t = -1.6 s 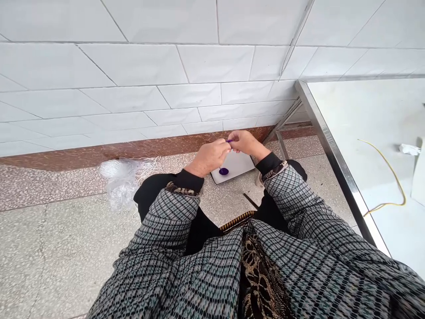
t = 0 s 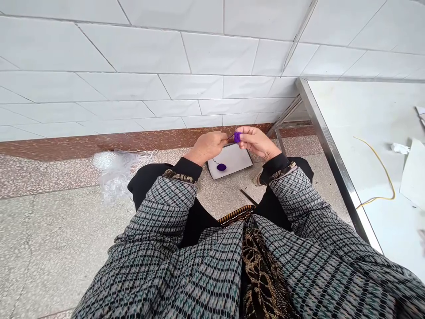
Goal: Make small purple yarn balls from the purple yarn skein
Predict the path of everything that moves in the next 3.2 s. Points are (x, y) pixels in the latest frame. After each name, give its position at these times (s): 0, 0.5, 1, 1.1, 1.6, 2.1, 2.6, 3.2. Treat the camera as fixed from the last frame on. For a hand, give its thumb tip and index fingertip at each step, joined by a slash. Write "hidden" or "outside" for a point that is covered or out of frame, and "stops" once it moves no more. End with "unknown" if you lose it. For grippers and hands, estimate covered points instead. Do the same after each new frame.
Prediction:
small purple yarn ball: (237, 137) (234, 150) (237, 146) (235, 148) (239, 147) (237, 132) (232, 135) (239, 130)
left hand: (226, 142)/(226, 147) (226, 138)/(228, 143) (232, 143)/(233, 149) (229, 139)/(231, 144) (233, 146)/(234, 150) (233, 137)/(235, 136) (231, 138)/(232, 138) (230, 139)/(234, 141)
right hand: (231, 138)/(236, 136) (233, 152)/(233, 147) (236, 148)/(237, 144) (233, 150)/(236, 145) (237, 147)/(237, 143) (231, 129)/(237, 131) (229, 134)/(235, 133) (234, 131)/(238, 131)

